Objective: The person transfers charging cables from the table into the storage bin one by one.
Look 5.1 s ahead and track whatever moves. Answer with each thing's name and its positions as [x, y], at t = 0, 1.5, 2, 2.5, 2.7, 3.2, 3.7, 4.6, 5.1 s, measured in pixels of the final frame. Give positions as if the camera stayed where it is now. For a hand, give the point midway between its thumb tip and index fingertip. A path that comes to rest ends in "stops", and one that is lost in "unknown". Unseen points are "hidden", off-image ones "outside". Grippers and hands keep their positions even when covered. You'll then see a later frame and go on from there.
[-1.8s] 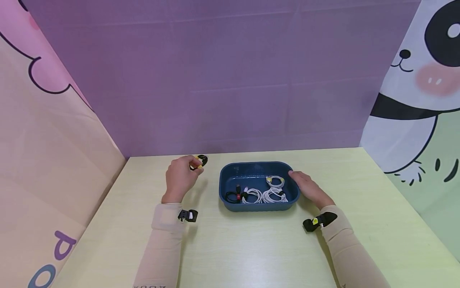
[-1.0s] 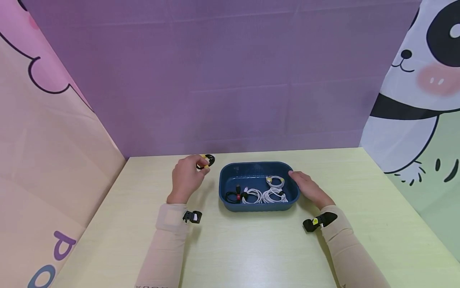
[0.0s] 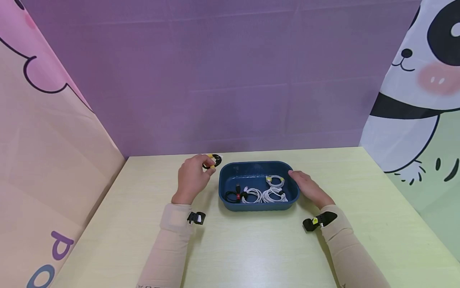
coiled black cable with yellow tie: [213, 161] [228, 166] [230, 167] [235, 168] [237, 169] [239, 171] [243, 171] [246, 173] [249, 181]
left hand: [208, 167] [221, 172] [224, 174] [227, 176] [229, 177] [231, 179] [233, 179] [238, 180] [240, 180]

